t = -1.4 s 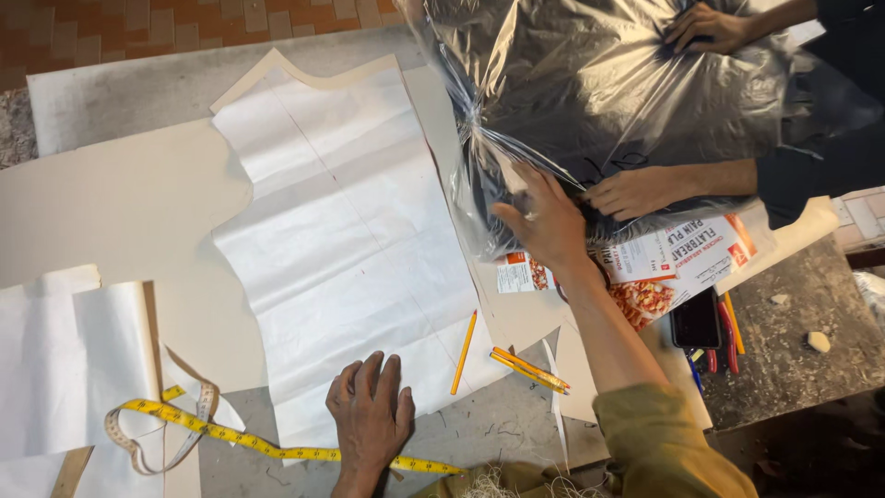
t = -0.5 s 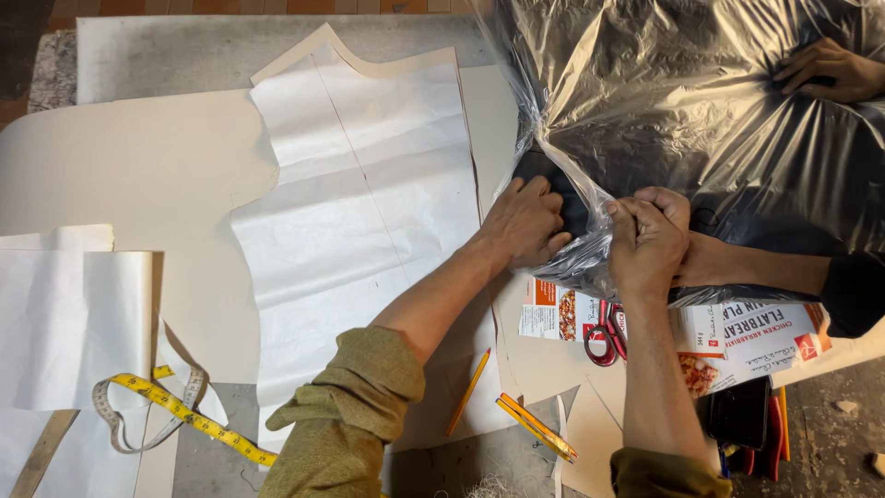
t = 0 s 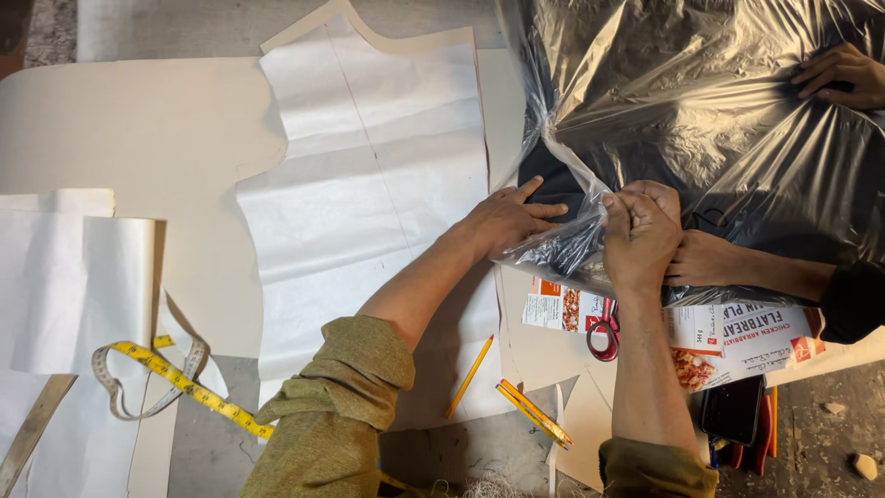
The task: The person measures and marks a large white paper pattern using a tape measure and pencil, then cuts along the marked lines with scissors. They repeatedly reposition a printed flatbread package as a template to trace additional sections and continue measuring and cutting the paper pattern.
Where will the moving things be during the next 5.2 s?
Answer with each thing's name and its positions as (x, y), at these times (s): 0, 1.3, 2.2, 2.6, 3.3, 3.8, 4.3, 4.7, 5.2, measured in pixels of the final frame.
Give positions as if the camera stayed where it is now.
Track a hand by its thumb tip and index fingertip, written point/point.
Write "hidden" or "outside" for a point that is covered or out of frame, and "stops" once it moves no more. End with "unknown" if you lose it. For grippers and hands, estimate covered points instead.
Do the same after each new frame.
dark fabric bundle in clear plastic bag: (698, 145) (705, 151) (706, 163) (702, 176) (692, 178) (677, 188) (651, 196) (699, 193) (699, 193)
yellow tape measure: (214, 403) (214, 403) (214, 403) (214, 403) (214, 403) (214, 403) (214, 403) (226, 419) (272, 493)
left hand: (542, 239)/(564, 229) (540, 166)/(544, 120) (556, 150)/(555, 112) (570, 143)/(564, 127) (564, 119)/(541, 133) (563, 126)/(550, 131) (321, 283)/(328, 272) (269, 428)/(277, 414) (381, 476)/(388, 459)
right hand: (612, 199)/(611, 203) (563, 181)/(565, 169) (566, 166)/(574, 136) (569, 164)/(574, 141) (565, 159)/(571, 148) (576, 135)/(582, 137) (583, 157)/(591, 139) (536, 412)/(538, 392) (618, 447)/(628, 427)

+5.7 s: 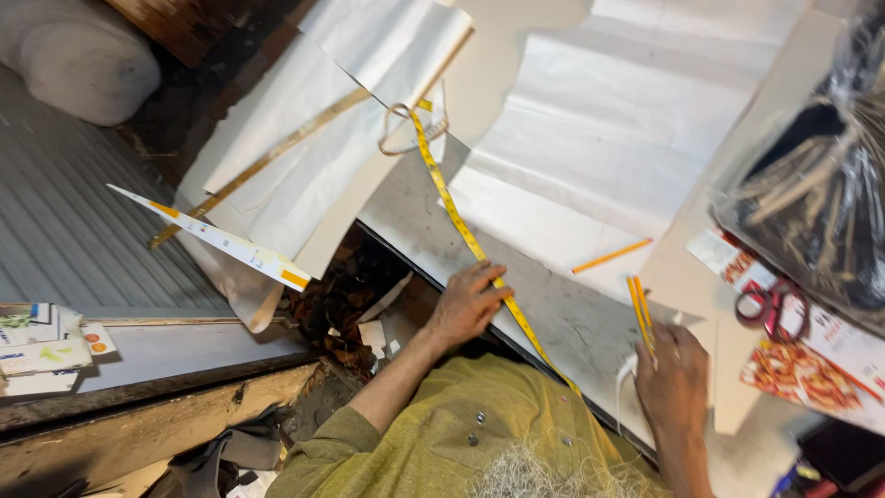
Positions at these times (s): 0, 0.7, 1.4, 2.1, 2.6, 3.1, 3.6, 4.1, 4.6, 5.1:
bundle of yellow pencils: (642, 313) (651, 323) (578, 285) (597, 310) (587, 318) (461, 263) (510, 231) (549, 230) (622, 421) (612, 357)
long curved ruler: (265, 162) (265, 162) (314, 114) (380, 180) (387, 211) (465, 167) (490, 193) (568, 176) (557, 207) (656, 161)
folded white paper sheets: (325, 111) (325, 111) (341, 87) (382, 93) (391, 101) (422, 43) (444, 37) (435, 43) (439, 42) (421, 47)
yellow tape measure: (463, 231) (524, 313) stops
left hand: (498, 304)/(510, 290) (356, 165)/(352, 139) (328, 111)/(319, 102) (436, 149)/(428, 138) (452, 117)/(445, 144) outside/(517, 12) (542, 14)/(523, 22) (518, 3)/(520, 19) (514, 12)/(515, 19) (557, 93)/(549, 77)
right hand: (642, 348)/(658, 325) (629, 346)/(629, 344) (564, 311)/(565, 306) (590, 330)/(586, 319) (573, 331)/(571, 323) (442, 278)/(445, 264) (487, 245)/(492, 255) (572, 248)/(593, 211) (632, 431)/(637, 405) (599, 365)/(615, 354)

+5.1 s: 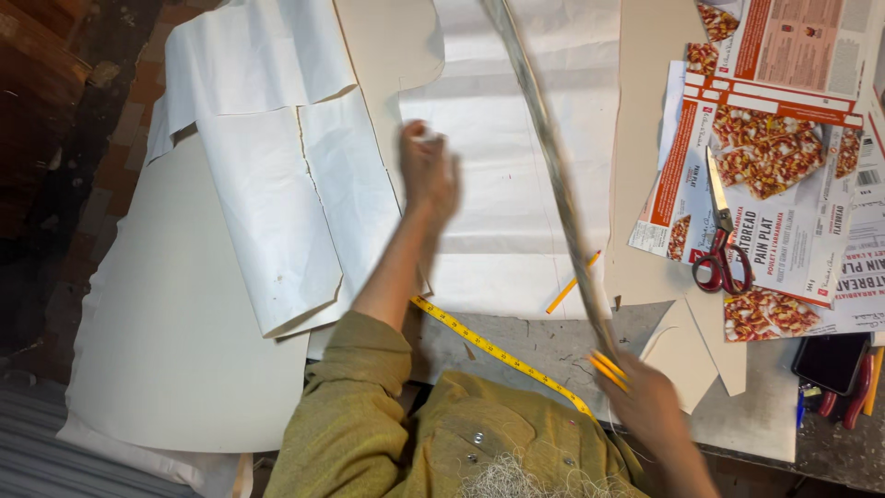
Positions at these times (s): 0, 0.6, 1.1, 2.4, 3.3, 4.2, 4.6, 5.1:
bundle of yellow pencils: (610, 371) (584, 303) (592, 325) (682, 337) (808, 302) hidden hidden (581, 262)
single yellow pencil: (571, 284) (603, 292) (632, 300) (637, 321) stops
long curved ruler: (557, 173) (526, 176) (526, 196) (666, 175) (754, 194) stops
flatbread package cut into a template: (770, 129) (770, 129) (770, 129) (770, 129) (770, 129) hidden hidden (469, 154)
left hand: (444, 147)/(428, 133) (535, 204)/(513, 162) (517, 171)/(508, 187) (512, 217)/(504, 175) (545, 369)/(549, 349) (520, 352)/(523, 343) (499, 287)/(503, 276) (391, 208)/(381, 174)
right hand: (600, 378)/(607, 360) (609, 303)/(598, 290) (588, 330)/(589, 305) (650, 338)/(681, 319) (778, 298)/(806, 295) unknown

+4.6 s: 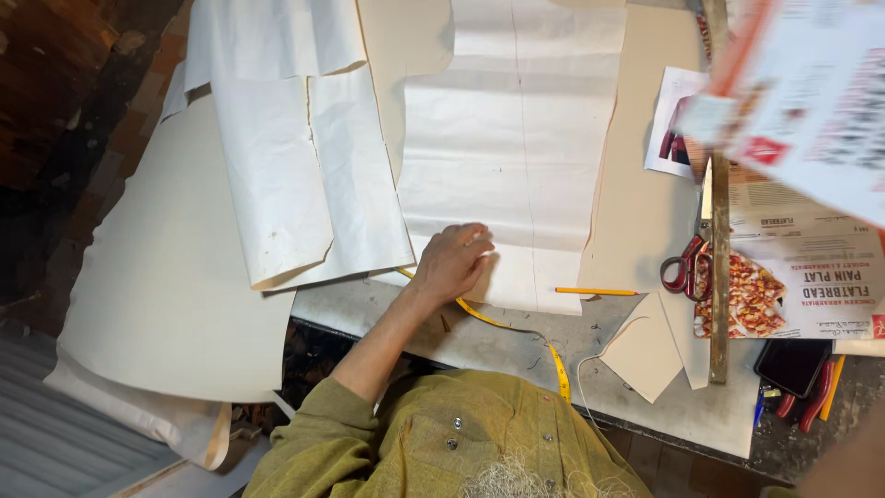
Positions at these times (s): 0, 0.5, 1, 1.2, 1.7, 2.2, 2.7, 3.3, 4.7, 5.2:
bundle of yellow pencils: hidden (564, 250) (488, 365) (529, 288) (595, 225) (537, 247) (533, 241) (539, 241) stops
flatbread package cut into a template: hidden (467, 137) (446, 144) (446, 144) (455, 148) (427, 157) (441, 146) (446, 162) stops
left hand: (483, 267)/(487, 256) (386, 179)/(381, 149) (390, 197)/(389, 172) (391, 199)/(391, 171) (402, 207)/(401, 176) (370, 218)/(367, 186) (385, 208)/(382, 175) (388, 224)/(385, 191) stops

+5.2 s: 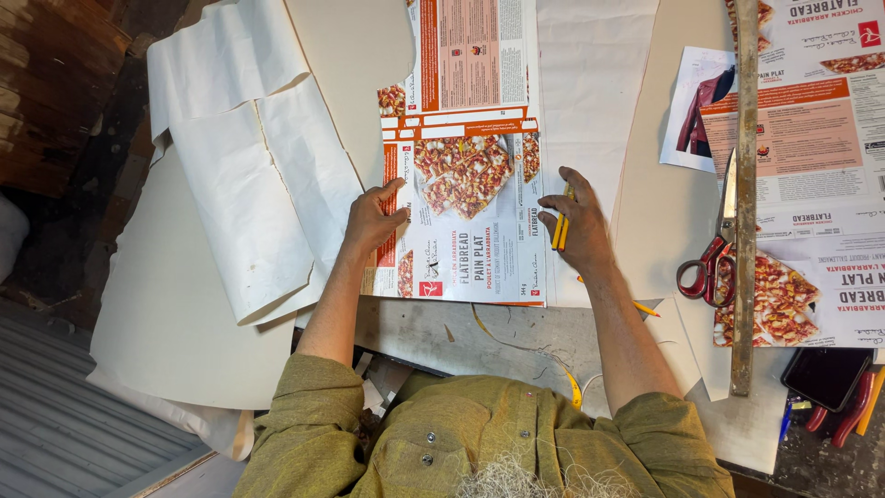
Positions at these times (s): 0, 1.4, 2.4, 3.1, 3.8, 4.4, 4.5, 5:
bundle of yellow pencils: (563, 221) (563, 225) (561, 227) (586, 227) (626, 287) (793, 277) (757, 277) (663, 230)
flatbread package cut into a template: (462, 142) (459, 144) (457, 145) (461, 145) (465, 144) (471, 157) (472, 161) (479, 180)
left hand: (408, 214)/(402, 181) (497, 272)/(491, 192) (496, 274)/(489, 193) (497, 273)/(494, 192) (502, 271)/(499, 192) (513, 221)/(516, 205) (515, 220)/(524, 192) (528, 255)/(539, 139)
right hand: (541, 218)/(542, 202) (539, 222)/(542, 204) (540, 221)/(539, 206) (561, 211)/(568, 199) (661, 271)/(619, 274) (818, 277)/(795, 258) (767, 279)/(760, 257) (670, 228)/(654, 207)

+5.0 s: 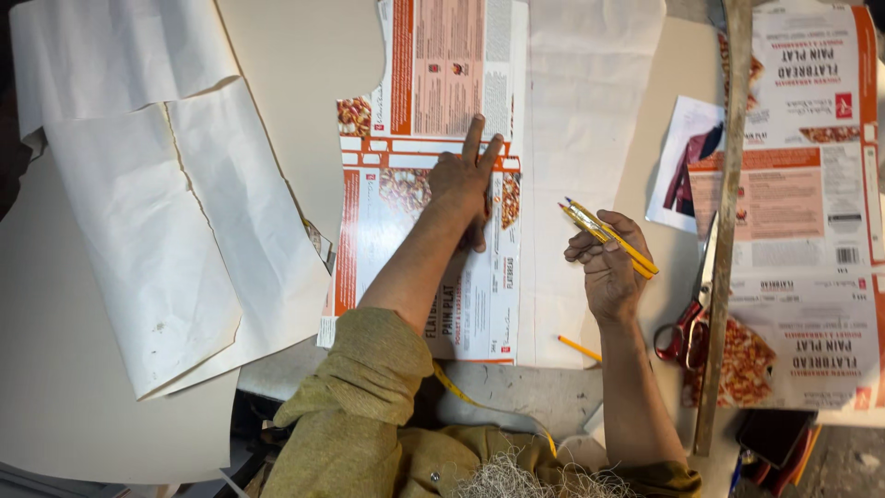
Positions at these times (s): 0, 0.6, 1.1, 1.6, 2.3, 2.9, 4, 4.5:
bundle of yellow pencils: (608, 238) (576, 77) (580, 48) (555, 255) (563, 258) (542, 300) (536, 308) (536, 311)
flatbread package cut into a template: (431, 173) (438, 191) (445, 194) (443, 181) (428, 140) (411, 96) (404, 83) (404, 84)
left hand: (478, 254)/(494, 134) (463, 258)/(505, 150) (484, 278)/(521, 156) (478, 234)/(517, 136) (511, 203)/(507, 140) (498, 146)/(490, 89) (492, 135)/(485, 80) (492, 136)/(484, 79)
right hand: (615, 237)/(602, 214) (572, 66)/(566, 56) (573, 44)/(568, 29) (544, 247)/(545, 225) (546, 262)/(557, 234) (528, 307)/(536, 281) (523, 315)/(531, 289) (522, 317)/(530, 290)

